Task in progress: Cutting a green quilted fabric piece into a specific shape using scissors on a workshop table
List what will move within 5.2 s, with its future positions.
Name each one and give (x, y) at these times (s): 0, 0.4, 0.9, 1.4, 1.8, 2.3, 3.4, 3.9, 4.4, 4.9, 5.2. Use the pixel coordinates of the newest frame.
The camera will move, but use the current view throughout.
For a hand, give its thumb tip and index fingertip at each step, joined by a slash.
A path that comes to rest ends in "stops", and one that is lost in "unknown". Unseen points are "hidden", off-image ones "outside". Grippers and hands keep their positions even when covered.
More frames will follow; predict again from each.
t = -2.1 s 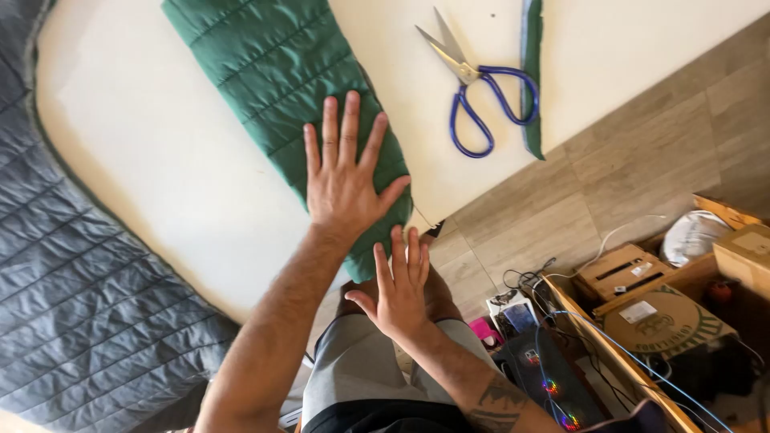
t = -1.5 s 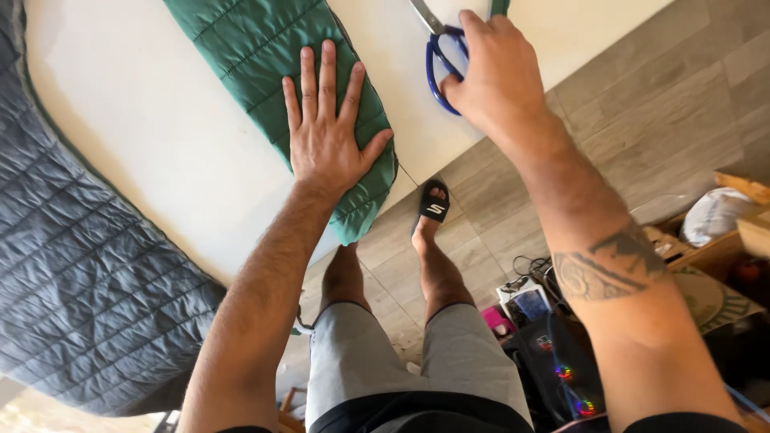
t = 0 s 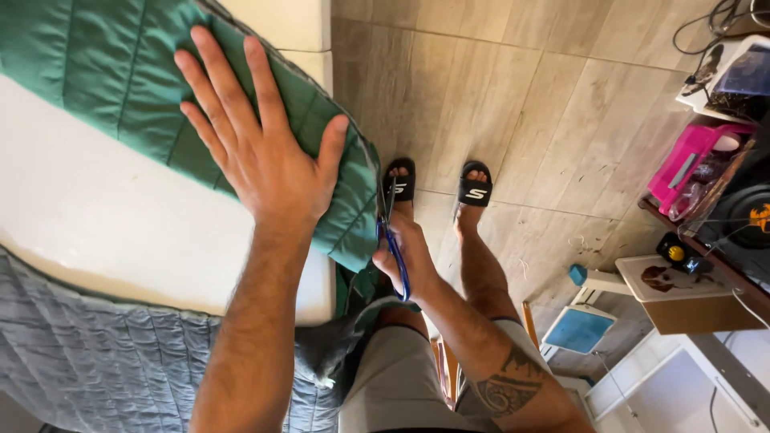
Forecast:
blue-handled scissors: (386, 231) (383, 233) (385, 231) (384, 220) (385, 209) (407, 191) (389, 245) (389, 231) (387, 236) (384, 220) (406, 200)
green quilted fabric piece: (180, 102) (195, 117) (197, 124) (194, 121) (193, 119) (189, 114) (226, 151) (221, 151) (221, 152) (218, 145) (217, 144)
left hand: (346, 117)/(249, 43) (356, 129)/(252, 53) (353, 129)/(253, 50) (351, 126)/(252, 52) (350, 126)/(251, 50) (348, 129)/(252, 51) (350, 190)/(314, 121) stops
right hand: (379, 254)/(371, 241) (376, 253)/(371, 235) (373, 248)/(389, 248) (378, 238)/(379, 230) (375, 226)/(385, 221) (401, 212)/(387, 187) (381, 268)/(387, 255) (383, 253)/(395, 247) (391, 264)/(389, 254) (372, 241)/(380, 223) (401, 215)/(389, 197)

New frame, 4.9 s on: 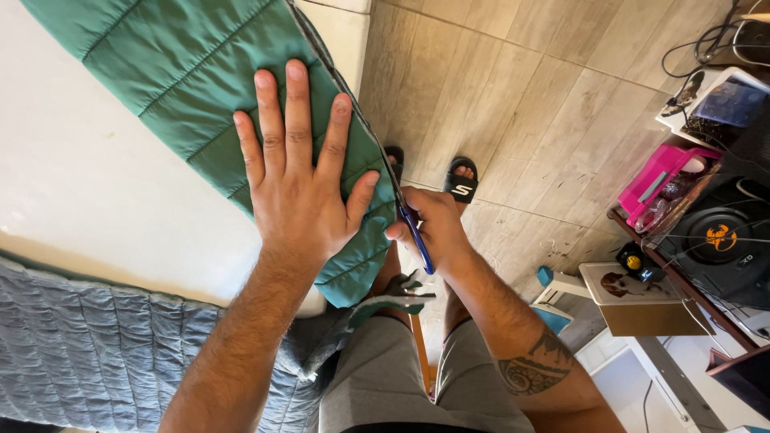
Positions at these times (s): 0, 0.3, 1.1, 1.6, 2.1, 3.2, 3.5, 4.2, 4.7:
blue-handled scissors: (407, 212) (433, 192) (438, 195) (447, 211) (392, 267) (405, 235) (403, 229) (414, 216) (408, 216)
green quilted fabric piece: (235, 108) (233, 107) (210, 114) (222, 104) (251, 104) (243, 108) (246, 110) (240, 106) (237, 103)
left hand: (379, 172)/(346, 93) (378, 171)/(345, 93) (367, 149)/(296, 61) (386, 215)/(375, 143) (389, 219)/(370, 142) (390, 213)/(375, 143) stops
right hand: (392, 233)/(393, 213) (428, 207)/(405, 186) (390, 206)/(401, 204) (410, 220)/(417, 194) (388, 286)/(358, 253) (406, 266)/(388, 239) (402, 254)/(390, 237) (416, 239)/(394, 217) (401, 238)/(392, 213)

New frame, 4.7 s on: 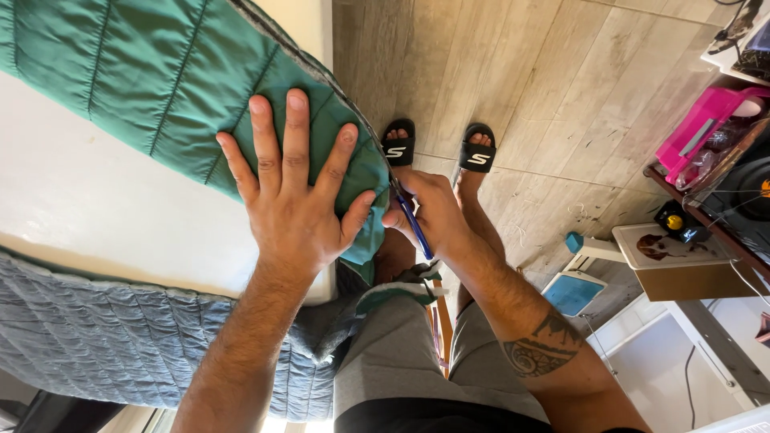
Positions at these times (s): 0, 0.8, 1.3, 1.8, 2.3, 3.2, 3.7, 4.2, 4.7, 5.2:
blue-handled scissors: (401, 197) (398, 184) (425, 149) (415, 181) (419, 199) (385, 221) (389, 220) (386, 217) (385, 216) (400, 187)
green quilted fabric piece: (195, 96) (190, 93) (189, 88) (196, 97) (201, 105) (203, 112) (208, 113) (218, 110) (226, 120) (214, 113)
left hand: (376, 195)/(354, 125) (376, 196)/(355, 128) (376, 200)/(358, 130) (366, 250)/(358, 192) (353, 178)/(321, 99) (350, 173)/(300, 95) (350, 175)/(299, 95) (361, 200)/(317, 124) (366, 209)/(328, 139) (366, 208)/(331, 133)
right hand: (391, 223)/(386, 194) (386, 206)/(381, 178) (417, 180)/(402, 151) (367, 209)/(376, 165) (372, 211)/(382, 183) (375, 244)/(377, 224) (371, 239)/(391, 230) (374, 248)/(366, 194) (368, 241)/(369, 194) (391, 216)/(381, 167)

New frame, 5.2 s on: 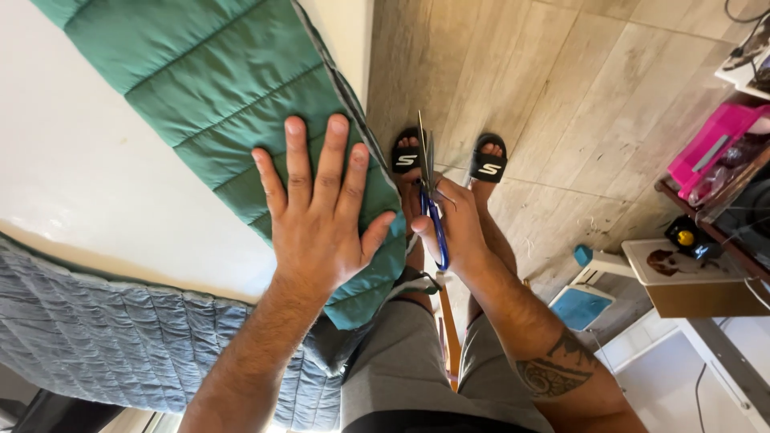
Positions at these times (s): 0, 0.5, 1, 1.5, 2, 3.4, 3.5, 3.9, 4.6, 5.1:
blue-handled scissors: (428, 197) (445, 192) (415, 229) (414, 231) (412, 231) (406, 195) (407, 195) (403, 174) (558, 210) (745, 226)
green quilted fabric piece: (253, 120) (255, 129) (282, 130) (281, 131) (278, 134) (288, 136) (289, 136) (287, 134) (134, 117) outside
left hand: (396, 218)/(365, 143) (356, 175)/(343, 113) (383, 182)/(360, 101) (380, 182)/(359, 101) (380, 184)/(360, 101) (390, 201)/(377, 128) (387, 199)/(376, 126) (391, 192)/(378, 126) (222, 107)/(147, 6) (222, 243)/(198, 222)
right hand: (422, 227)/(408, 177) (391, 205)/(405, 175) (408, 259)/(392, 223) (400, 253)/(401, 227) (390, 244)/(397, 223) (388, 205)/(386, 188) (387, 204)/(393, 193) (387, 185)/(399, 182) (534, 215)/(554, 212) (715, 240)/(735, 234)

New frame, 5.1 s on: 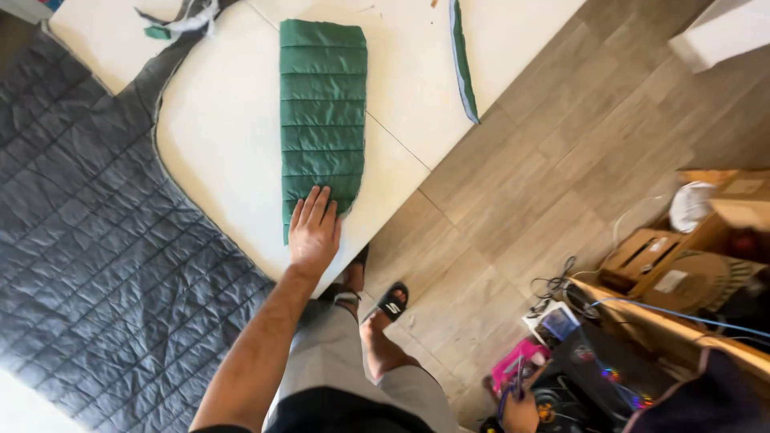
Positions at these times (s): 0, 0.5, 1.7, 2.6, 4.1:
blue-handled scissors: (519, 387) (525, 271) (443, 44) stops
green quilted fabric piece: (322, 124) (285, 142) (295, 153) (272, 138) (162, 239)
left hand: (337, 216)/(334, 203) (204, 208)/(204, 210) (324, 184)/(317, 193) (316, 254)/(277, 228) (108, 340)/(72, 341)
right hand: (504, 382)/(513, 388) (504, 266)/(525, 261) (413, 200)/(356, 150) (372, 191)/(344, 153) (232, 179)/(225, 163)

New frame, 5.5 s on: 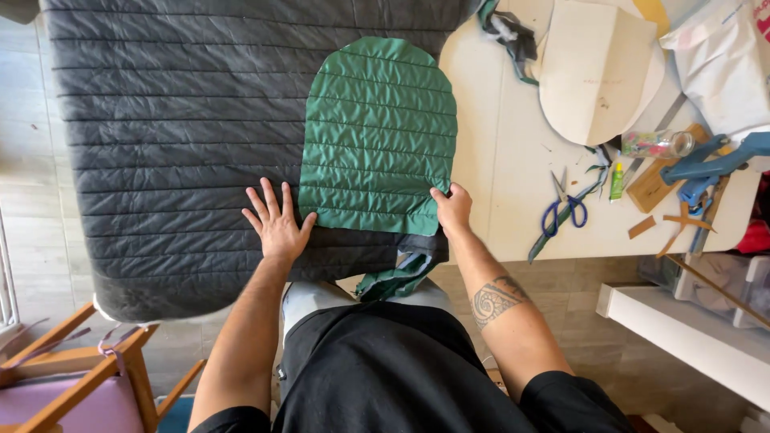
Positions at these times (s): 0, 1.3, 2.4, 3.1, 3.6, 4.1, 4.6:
green quilted fabric piece: (379, 138) (390, 158) (386, 159) (376, 148) (385, 147) (390, 132) (395, 125)
large dark gray quilted fabric: (205, 150) (227, 176) (256, 196) (192, 156) stops
left hand: (316, 215)/(285, 184) (332, 228)/(326, 227) (440, 275)/(435, 271) (325, 238)/(313, 240) (316, 204)/(305, 198) (323, 148)/(317, 138) (322, 164)/(315, 151)
right hand: (431, 190)/(440, 195) (501, 264)/(501, 241) (541, 273)/(541, 263) (534, 319)/(530, 306) (478, 202)/(485, 205) (454, 160)/(459, 158) (482, 198)/(484, 199)

